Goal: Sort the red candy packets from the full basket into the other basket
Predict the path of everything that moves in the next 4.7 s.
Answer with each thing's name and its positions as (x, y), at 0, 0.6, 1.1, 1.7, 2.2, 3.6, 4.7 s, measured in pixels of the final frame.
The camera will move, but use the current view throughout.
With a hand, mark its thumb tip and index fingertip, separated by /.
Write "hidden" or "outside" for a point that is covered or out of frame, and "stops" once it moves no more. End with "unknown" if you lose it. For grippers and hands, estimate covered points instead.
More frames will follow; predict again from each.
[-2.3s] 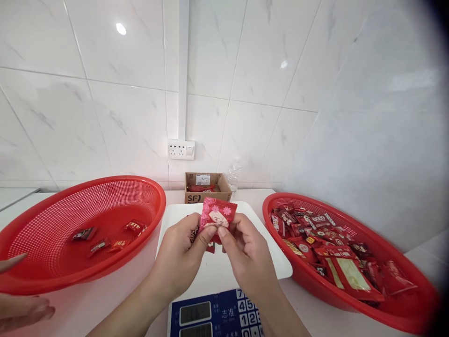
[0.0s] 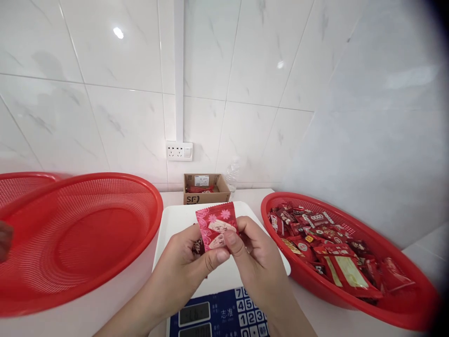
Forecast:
pink floral candy packet: (218, 229) (207, 231) (205, 241) (214, 246) (207, 235) (212, 242) (215, 234)
maroon candy packet with white emblem: (199, 247) (188, 244) (189, 257) (195, 255) (186, 246) stops
left hand: (230, 244)/(223, 248) (216, 230)/(216, 240) (214, 238)/(205, 253) (228, 249)/(217, 257) (217, 230)/(217, 236) (210, 225)/(204, 242) (216, 229)/(209, 235)
right hand: (223, 229)/(221, 241) (220, 235)/(221, 253) (220, 242)/(224, 257) (225, 237)/(231, 257) (223, 235)/(214, 236) (224, 231)/(222, 242) (223, 236)/(213, 238)

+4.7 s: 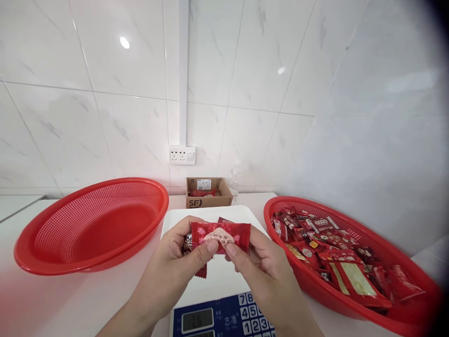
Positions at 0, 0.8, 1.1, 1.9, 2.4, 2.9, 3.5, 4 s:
pink floral candy packet: (220, 237) (218, 244) (217, 244) (229, 243) hidden (200, 209) (177, 226) (177, 226)
maroon candy packet with white emblem: (192, 250) (187, 249) (185, 250) (181, 237) (178, 228) (141, 223) (137, 226) (142, 230)
dark red candy packet with gold lettering: (207, 228) (207, 228) (207, 228) (207, 228) (207, 228) (207, 228) (207, 228) (181, 260)
small dark maroon candy packet: (226, 222) (226, 222) (226, 222) (226, 222) (226, 222) (226, 222) (222, 225) (212, 240)
left hand: (220, 233)/(213, 239) (221, 237)/(219, 246) (221, 238)/(222, 240) (214, 249)/(227, 249) (186, 210)/(187, 202) (150, 216)/(138, 185) (148, 216)/(137, 186) (154, 220)/(145, 189)
right hand: (227, 240)/(217, 242) (224, 239)/(216, 243) (225, 242)/(219, 245) (223, 245)/(219, 244) (248, 218)/(243, 221) (224, 200)/(223, 198) (226, 221)/(221, 216) (197, 261)/(194, 237)

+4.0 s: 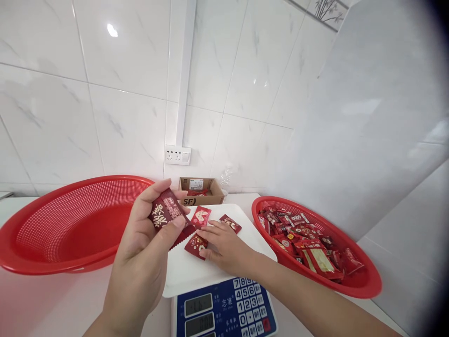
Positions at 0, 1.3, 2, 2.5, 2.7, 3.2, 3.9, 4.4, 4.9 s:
pink floral candy packet: (201, 217) (201, 217) (202, 218) (213, 217) stops
maroon candy packet with white emblem: (170, 217) (175, 218) (174, 218) (180, 214) (196, 218) (208, 208) (215, 186) (194, 211) (191, 212)
left hand: (180, 208)/(169, 182) (186, 212)/(174, 186) (186, 211)/(175, 186) (195, 214)/(172, 178) (210, 221)/(178, 177) (208, 213)/(200, 190) (193, 209)/(182, 187) (167, 213)/(159, 183) (169, 212)/(161, 183)
right hand: (198, 252)/(193, 232) (232, 232)/(219, 231) (214, 218)/(198, 217) (217, 209)/(209, 205) (212, 203)/(202, 204) (209, 205)/(210, 206) (211, 191)/(206, 192) (198, 206)/(191, 202) (189, 218)/(185, 222)

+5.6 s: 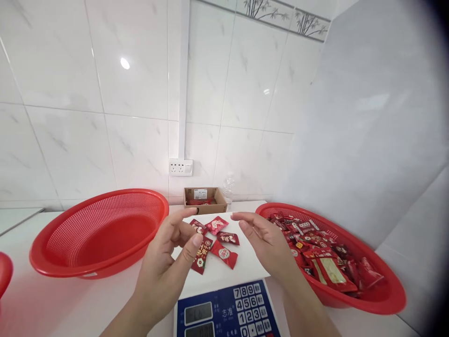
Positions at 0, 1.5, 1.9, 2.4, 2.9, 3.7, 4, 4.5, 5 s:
dark red candy packet with gold lettering: (201, 254) (208, 251) (204, 246) (202, 249) (197, 241) (228, 248) (229, 245) hidden hidden
bright red candy packet with round logo: (224, 254) (234, 253) (234, 252) (239, 244) (236, 246) (268, 247) (268, 247) (268, 247) (235, 248)
small dark maroon candy packet: (228, 239) (229, 237) (230, 238) (235, 236) hidden hidden hidden (239, 236) (239, 236)
left hand: (197, 230)/(195, 212) (230, 248)/(219, 222) (215, 258)/(209, 226) (209, 258)/(206, 241) (206, 244)/(205, 235) (243, 250)/(236, 244) (242, 254)/(234, 264) (164, 215)/(152, 222) (207, 238)/(210, 231)
right hand: (239, 220)/(230, 216) (234, 250)/(226, 244) (233, 255)/(225, 248) (238, 245)/(239, 250) (233, 255)/(229, 247) (235, 230)/(236, 236) (236, 225)/(238, 233) (247, 219)/(244, 225) (230, 249)/(225, 249)

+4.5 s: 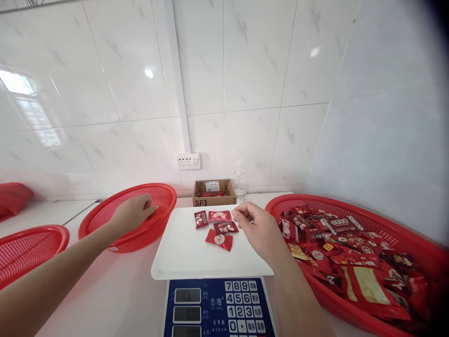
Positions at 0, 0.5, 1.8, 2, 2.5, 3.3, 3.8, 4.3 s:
maroon candy packet with white emblem: (201, 219) (204, 221) (214, 255) (215, 256) (221, 268) (213, 272) (223, 234) (222, 244)
left hand: (160, 206)/(149, 212) (205, 228)/(210, 223) (221, 249)/(209, 267) (222, 252)/(215, 271) (219, 258)/(202, 286) (204, 243)/(208, 270) (202, 240)/(217, 240) (224, 258)/(234, 260)
right hand: (234, 211)/(233, 218) (221, 241)/(217, 241) (216, 230)/(233, 249) (218, 228)/(241, 249) (232, 238)/(242, 265) (217, 273)/(244, 293) (234, 240)/(234, 259) (222, 248)/(237, 265)

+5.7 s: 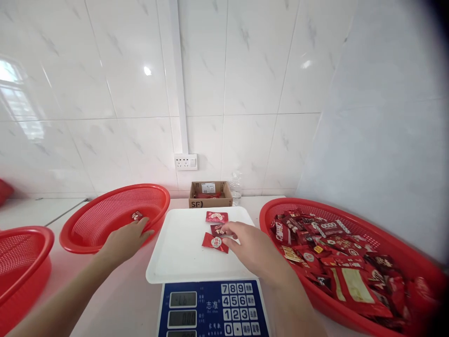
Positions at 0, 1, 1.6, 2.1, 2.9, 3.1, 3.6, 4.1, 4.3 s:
pink floral candy packet: (217, 217) (220, 217) (210, 232) (208, 230) (215, 218) (208, 218) (205, 224) stops
bright red candy packet with round logo: (215, 242) hidden (197, 250) (196, 241) stops
small dark maroon candy packet: (220, 230) (222, 236) (224, 243) stops
left hand: (156, 227)/(155, 220) (215, 238)/(218, 213) (204, 262)/(214, 236) (205, 244)/(206, 225) (215, 223)/(213, 220) (206, 218)/(207, 217) (202, 238)/(210, 228) (200, 244)/(204, 235) (197, 244)/(199, 240)
right hand: (227, 235)/(221, 233) (221, 244)/(217, 250) (227, 253)/(222, 249) (225, 246)/(218, 243) (229, 243)/(222, 250) (229, 244)/(221, 250) (230, 241)/(221, 243) (231, 244)/(224, 246) (229, 243)/(222, 247)

